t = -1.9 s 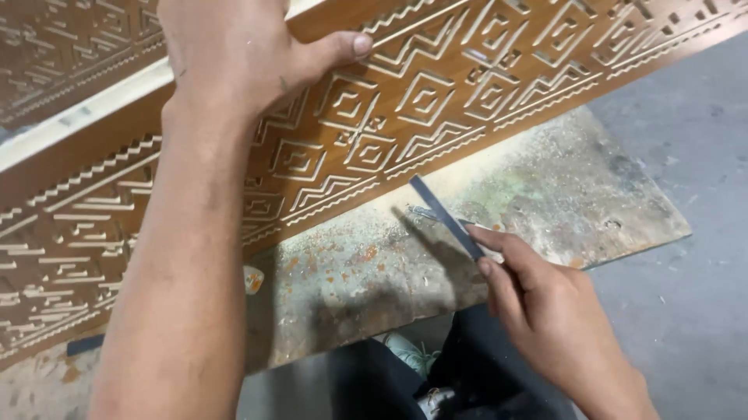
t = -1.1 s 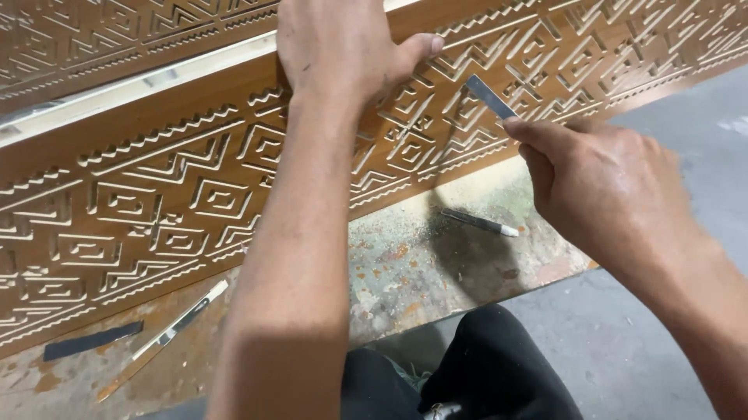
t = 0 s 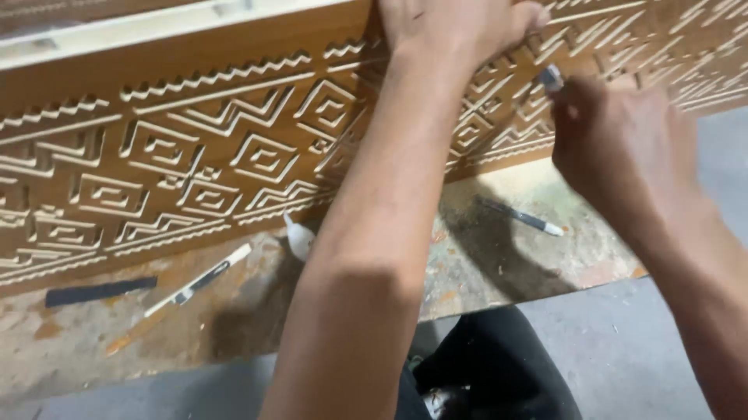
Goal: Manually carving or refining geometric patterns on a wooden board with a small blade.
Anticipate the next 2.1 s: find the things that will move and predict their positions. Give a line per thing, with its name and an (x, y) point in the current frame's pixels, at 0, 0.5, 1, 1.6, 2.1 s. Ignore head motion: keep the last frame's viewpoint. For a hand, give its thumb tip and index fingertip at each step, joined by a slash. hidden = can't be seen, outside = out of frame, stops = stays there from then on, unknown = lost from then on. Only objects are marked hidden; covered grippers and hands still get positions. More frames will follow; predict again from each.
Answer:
flat metal file blade: (553, 82) (519, 115) (520, 46) (533, 80) (554, 116)
left hand: (526, 27)/(471, 21) (523, 14)/(488, 18) (527, 11)/(480, 10) (522, 33)/(469, 27) (530, 36)/(471, 23)
right hand: (558, 104)/(555, 107) (535, 136)/(530, 123) (536, 101)/(534, 104) (560, 114)/(533, 89) (575, 135)/(551, 103)

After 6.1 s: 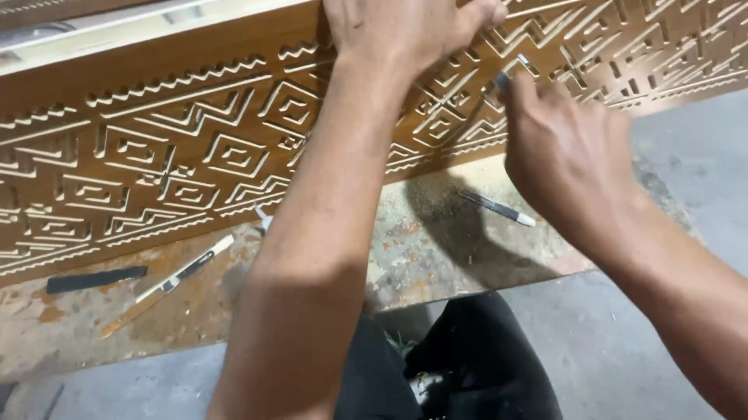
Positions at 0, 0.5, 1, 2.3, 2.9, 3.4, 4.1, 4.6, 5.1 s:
flat metal file blade: (504, 82) (535, 106) (558, 122) (548, 196) (537, 208) (541, 149) (519, 121) (491, 112) (476, 105)
left hand: (507, 20)/(447, 13) (502, 19)/outside (493, 34)/outside (488, 49)/outside (477, 98)/outside (509, 63)/(456, 17) (505, 44)/(473, 33) (498, 41)/(468, 35) (485, 33)/(441, 13)
right hand: (542, 112)/(536, 104) (557, 115)/(576, 123) (594, 178)/(603, 162) (574, 245)/(577, 226) (566, 256)/(564, 231) (569, 201)/(571, 170) (538, 159)/(532, 131) (513, 146)/(508, 132) (507, 147)/(503, 127)

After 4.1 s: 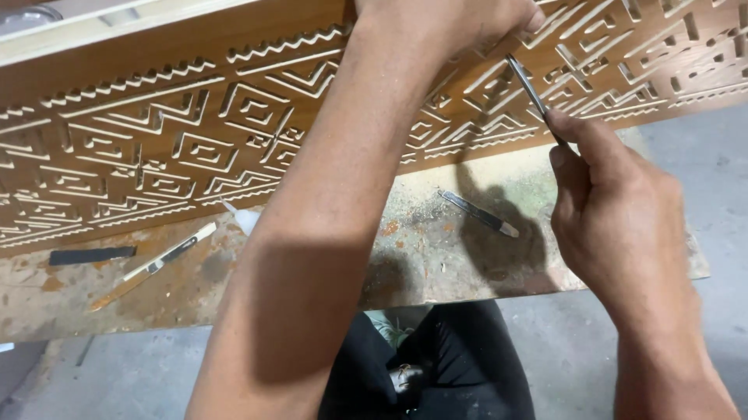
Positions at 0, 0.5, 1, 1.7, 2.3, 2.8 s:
flat metal file blade: (541, 107) (510, 96) (494, 88) (501, 104) (527, 72) (529, 134)
left hand: (532, 19)/(497, 6) (524, 16)/(490, 8) (510, 5)/outside (508, 9)/outside (516, 14)/outside (523, 3)/outside
right hand: (559, 152)/(556, 119) (532, 136)/(528, 119) (526, 137)/(522, 114) (529, 153)/(528, 132) (553, 136)/(545, 120) (572, 195)/(567, 163)

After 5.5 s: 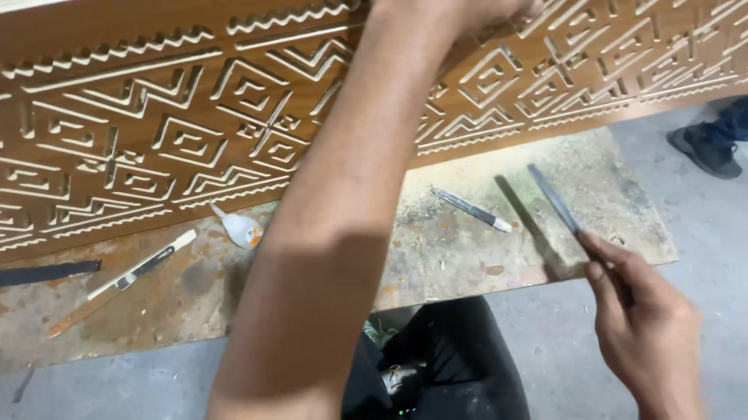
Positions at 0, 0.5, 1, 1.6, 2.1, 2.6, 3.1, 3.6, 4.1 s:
flat metal file blade: (562, 210) (540, 251) (570, 246) (582, 176) (540, 72) (521, 68) (496, 55) (499, 53) (542, 87)
left hand: (529, 2)/(500, 20) (529, 17)/outside (550, 10)/outside outside (465, 6)/outside (472, 7)/outside (486, 7)/outside (483, 9)/outside (490, 13)/outside
right hand: (591, 267)/(593, 237) (562, 303)/(554, 274) (594, 303)/(592, 268) (613, 237)/(611, 197) (592, 145)/(586, 97) (555, 134)/(547, 83) (523, 92)/(518, 71) (528, 99)/(524, 69) (581, 149)/(575, 102)

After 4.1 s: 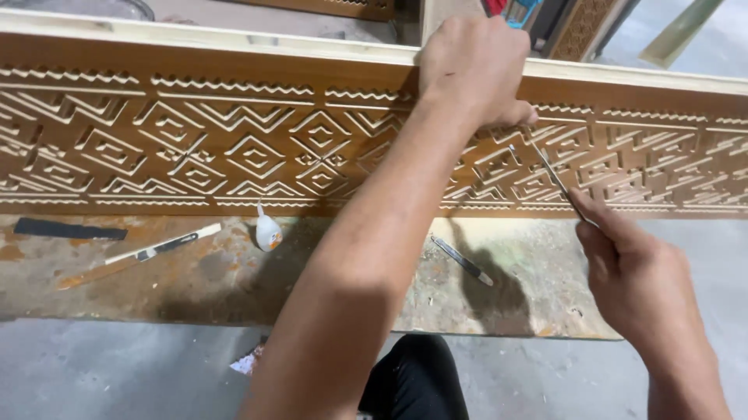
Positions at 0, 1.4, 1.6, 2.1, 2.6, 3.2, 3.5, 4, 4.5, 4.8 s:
flat metal file blade: (557, 180) (559, 175) (562, 156) (556, 154) (551, 156) (589, 190) (574, 172) (567, 165) (572, 157) (567, 168)
left hand: (528, 124)/(490, 67) (541, 128)/(492, 75) (552, 126)/(495, 77) (546, 130)/(499, 81) (547, 126)/(499, 100) (546, 126)/(498, 103) (546, 133)/(498, 92) (551, 132)/(503, 86) (548, 128)/(497, 97) (558, 129)/(513, 87)
right hand: (581, 228)/(579, 194) (586, 221)/(579, 190) (582, 204)/(575, 175) (578, 200)/(565, 179) (576, 189)/(563, 170) (610, 233)/(609, 204) (597, 217)/(589, 195) (588, 210)/(578, 192) (594, 195)/(582, 177) (589, 187)/(580, 169)

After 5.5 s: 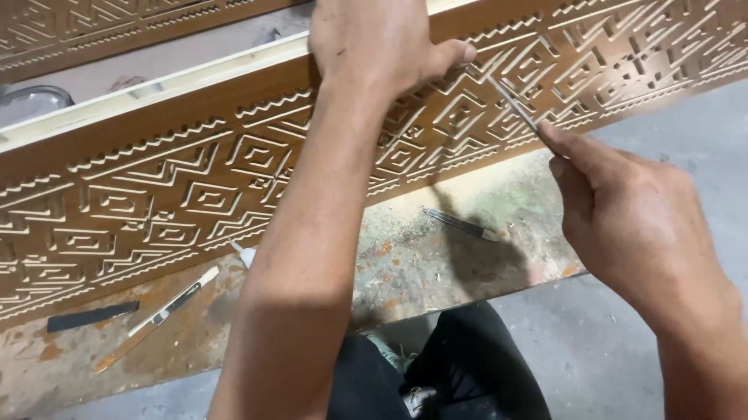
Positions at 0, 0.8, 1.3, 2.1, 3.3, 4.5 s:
flat metal file blade: (522, 114) (506, 151) (491, 107) (463, 83) (445, 80) (478, 126)
left hand: (468, 60)/(402, 36) (470, 66)/(421, 2) (477, 58)/(414, 29) (482, 40)/(430, 23) (476, 20)/(442, 33) (469, 56)/(416, 32)
right hand: (555, 162)/(548, 131) (534, 196)/(524, 157) (531, 161)/(512, 128) (476, 111)/(472, 91) (499, 124)/(498, 110) (514, 171)/(504, 148)

